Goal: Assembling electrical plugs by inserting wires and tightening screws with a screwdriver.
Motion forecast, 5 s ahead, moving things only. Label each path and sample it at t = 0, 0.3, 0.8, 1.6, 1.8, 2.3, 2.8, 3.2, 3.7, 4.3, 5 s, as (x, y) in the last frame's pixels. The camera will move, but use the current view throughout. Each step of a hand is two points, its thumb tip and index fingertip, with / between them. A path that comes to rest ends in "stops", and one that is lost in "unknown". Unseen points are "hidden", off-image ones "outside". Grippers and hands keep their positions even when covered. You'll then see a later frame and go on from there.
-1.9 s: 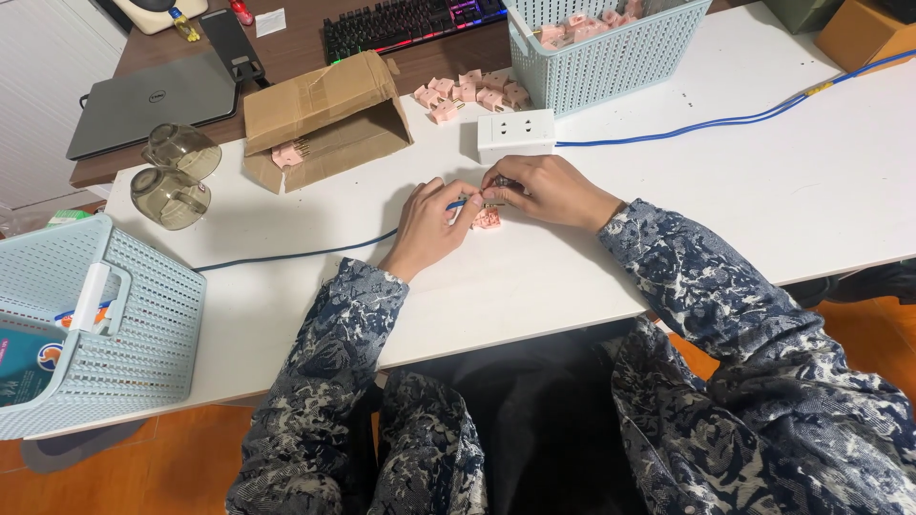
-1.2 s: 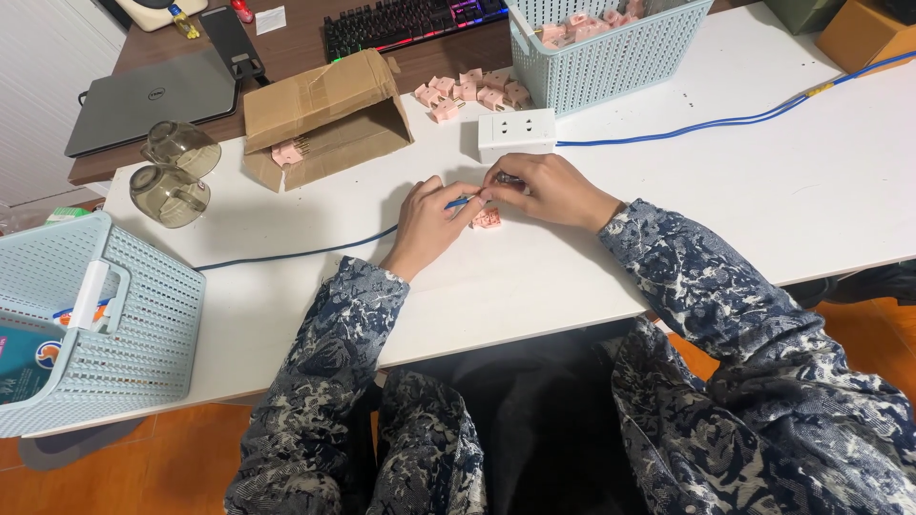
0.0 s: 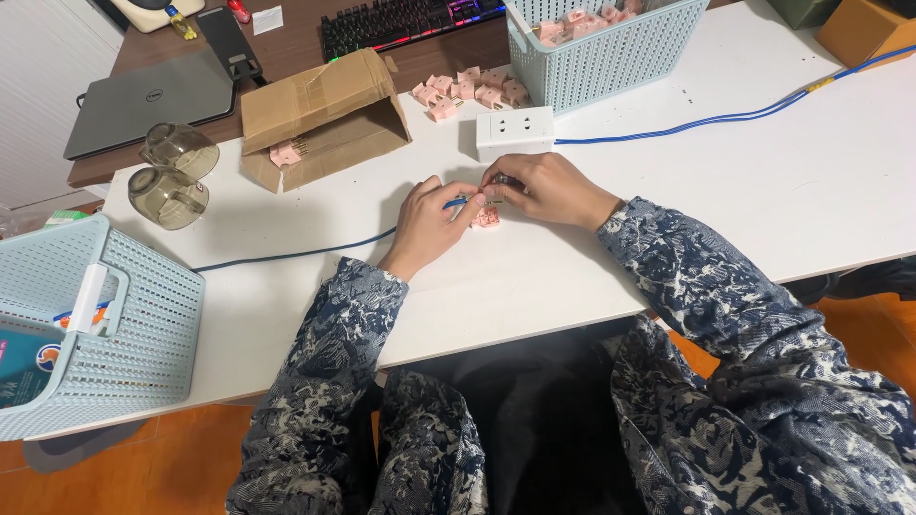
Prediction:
clear-handled screwdriver: (510, 182) (519, 171) (514, 176) (527, 132) (511, 147) (507, 151) (509, 150) (512, 155) stops
right hand: (486, 191)/(488, 181) (498, 182)/(504, 175) (490, 191)/(492, 180) (524, 127)/(518, 99) (512, 143)/(511, 120) (509, 151)/(513, 129) (511, 150)/(516, 128) (505, 157)/(516, 137) (504, 158)/(501, 133) (511, 151)/(501, 128) (512, 152)/(498, 123)

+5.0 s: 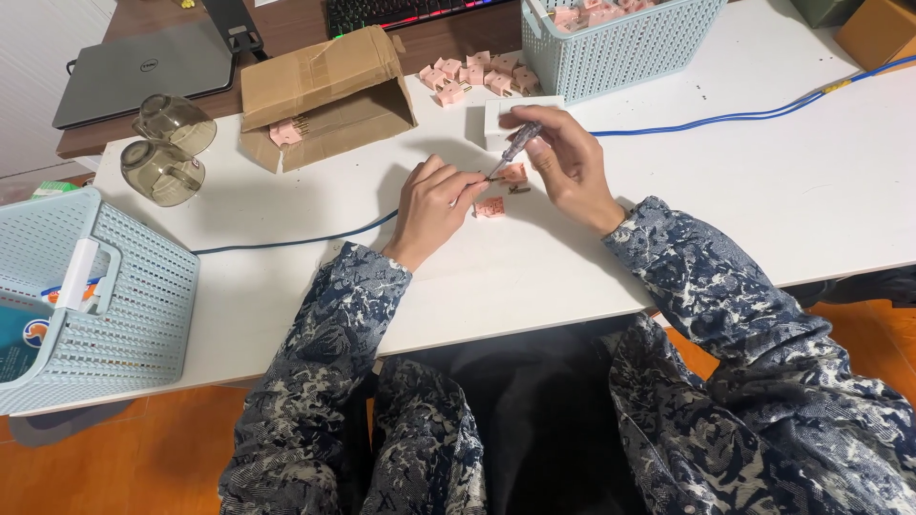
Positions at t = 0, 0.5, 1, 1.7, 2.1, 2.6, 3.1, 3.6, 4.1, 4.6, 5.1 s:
clear-handled screwdriver: (515, 146) (514, 149) (516, 146) (519, 174) (517, 171) (521, 169) (520, 170) (528, 163) (533, 170) (549, 166) (545, 170)
blue cable with stripped end: (318, 239) (317, 240) (318, 240) (315, 239) (315, 240) (316, 239) (316, 240) (316, 240) (299, 251) (303, 245) (322, 239)
brass plug pin: (494, 179) (492, 180) (494, 181) (489, 178) (487, 175) (486, 170) (486, 173) (501, 178) (514, 187) stops
left hand: (483, 182)/(481, 181) (482, 183)/(481, 182) (485, 183)/(483, 181) (484, 182)/(479, 177) (480, 178)/(483, 173) (478, 177)/(480, 167) (479, 178)/(476, 174) (477, 177)/(477, 172) (431, 162)/(440, 149) (441, 176)/(453, 168) (503, 188)/(506, 186)
right hand: (523, 141)/(511, 110) (518, 145)/(512, 119) (530, 133)/(518, 101) (499, 185)/(501, 181) (496, 179)/(496, 173) (492, 172)/(488, 163) (491, 175)/(486, 164) (502, 175)/(503, 170) (508, 184)/(510, 178) (534, 182)/(533, 178) (531, 184)/(532, 178)

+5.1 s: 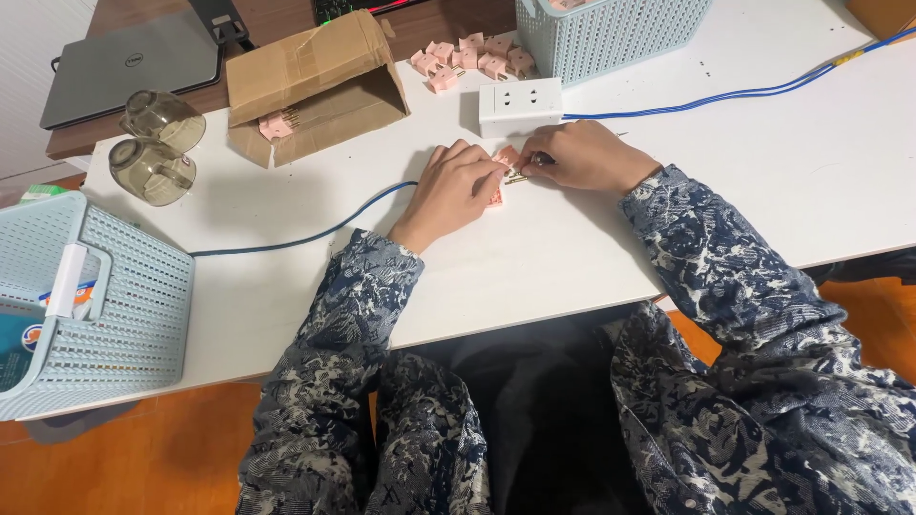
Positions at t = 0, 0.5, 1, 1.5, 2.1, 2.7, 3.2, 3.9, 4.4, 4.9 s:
clear-handled screwdriver: (542, 157) (542, 156) (549, 152) (549, 151) (545, 156) (543, 148) (543, 143) (541, 146) (538, 151) (520, 170)
brass plug pin: (512, 175) (509, 172) hidden hidden (513, 170) (505, 149) (502, 145) (501, 145) (501, 146) (490, 175)
left hand: (499, 177)/(502, 175) (497, 178)/(500, 172) (509, 173)/(506, 170) (500, 168)/(504, 166) (506, 179)/(506, 174) (501, 150)/(505, 141) (497, 145)/(499, 136) (492, 143)/(494, 134) (494, 148)/(497, 138) (491, 182)/(490, 164)
right hand: (528, 172)/(529, 166) (521, 169)/(528, 162) (533, 165)/(535, 154) (531, 165)/(532, 158) (527, 171)/(527, 162) (519, 163)/(518, 148) (518, 156)/(515, 139) (523, 159)/(515, 138) (518, 161)/(510, 142) (501, 181)/(496, 173)

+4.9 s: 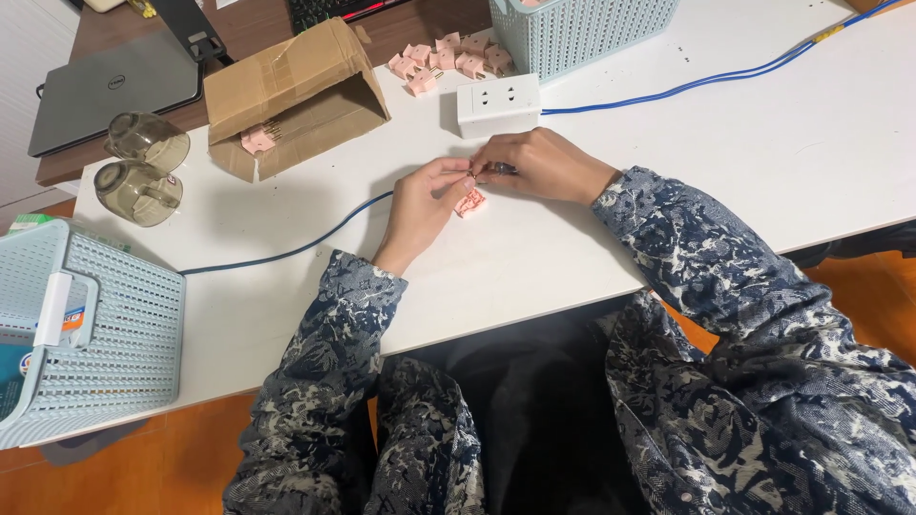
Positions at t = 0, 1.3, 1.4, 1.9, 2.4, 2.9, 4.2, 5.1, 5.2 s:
clear-handled screwdriver: (501, 167) (503, 177) (502, 179) (516, 157) (504, 161) (501, 154) (499, 165) (502, 183) (502, 183)
brass plug pin: (484, 179) (484, 179) (484, 179) (484, 179) (474, 178) (465, 169) (473, 179) (470, 197) (470, 197)
left hand: (473, 181)/(471, 163) (463, 212)/(465, 187) (464, 211)/(466, 188) (444, 190)/(446, 171) (439, 176)/(441, 172) (444, 175)/(444, 171) (464, 185)/(464, 178) (464, 202)/(463, 198) (463, 202)/(463, 197)
right hand: (482, 180)/(478, 171) (486, 189)/(478, 184) (483, 189)/(477, 186) (495, 169)/(490, 163) (489, 174)/(489, 166) (491, 161)/(490, 156) (481, 171)/(486, 167) (481, 198)/(485, 197) (482, 199)/(486, 197)

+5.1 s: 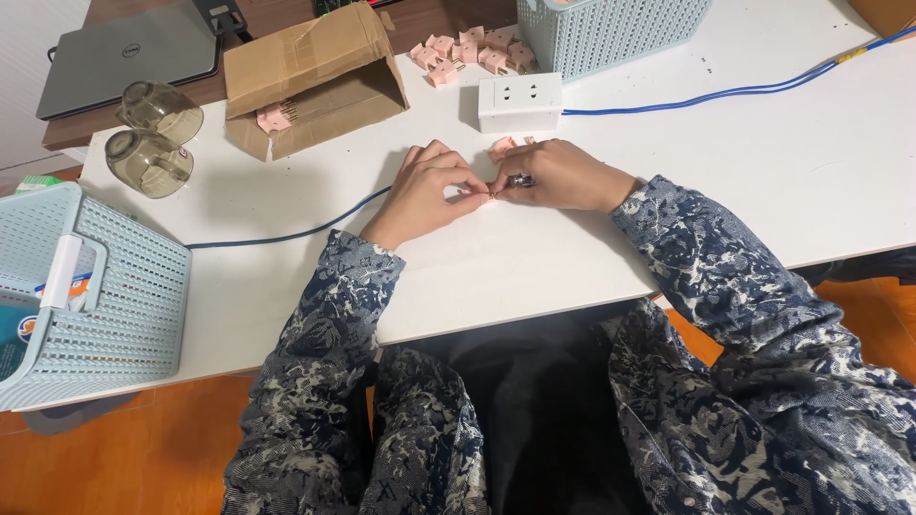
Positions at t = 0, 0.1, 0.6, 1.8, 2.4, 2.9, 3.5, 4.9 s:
clear-handled screwdriver: (521, 180) (521, 180) (521, 178) (518, 179) (521, 177) (528, 163) (558, 133) (521, 165)
small pink plug clamp: (530, 140) (530, 140) (530, 140) (530, 140) (530, 140) (530, 140) (530, 141) (487, 175)
left hand: (481, 197)/(480, 193) (480, 197)/(480, 192) (476, 198)/(473, 195) (480, 198)/(482, 192) (477, 203)/(481, 184) (460, 178)/(458, 161) (455, 167)/(458, 155) (466, 172)/(470, 160)
right hand: (499, 194)/(503, 193) (500, 195)/(503, 194) (499, 193)/(501, 191) (500, 196)/(499, 187) (500, 193)/(503, 187) (501, 181)/(502, 176) (534, 145)/(530, 122) (488, 184)/(490, 166)

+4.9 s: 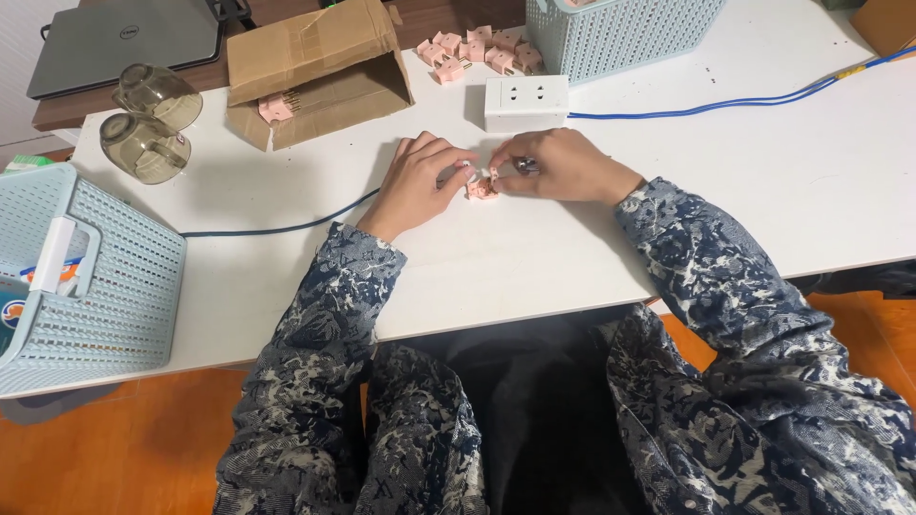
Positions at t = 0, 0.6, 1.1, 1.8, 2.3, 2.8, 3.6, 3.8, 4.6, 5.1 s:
clear-handled screwdriver: (527, 166) (515, 170) (518, 169) (518, 110) (500, 134) (503, 136) (497, 145) stops
left hand: (471, 171)/(475, 159) (473, 176)/(477, 163) (481, 183)/(483, 164) (493, 194)/(487, 187) (495, 195)/(478, 192) (496, 195)/(481, 191) (496, 196)/(484, 193) (496, 197)/(484, 191) (492, 197)/(485, 184) (493, 197)/(486, 183)
right hand: (493, 184)/(495, 166) (484, 192)/(486, 170) (485, 193)/(489, 166) (514, 113)/(514, 103) (508, 129)/(491, 106) (510, 132)/(493, 110) (488, 151)/(481, 116) (496, 137)/(479, 110) (488, 145)/(477, 112) (485, 151)/(479, 112)

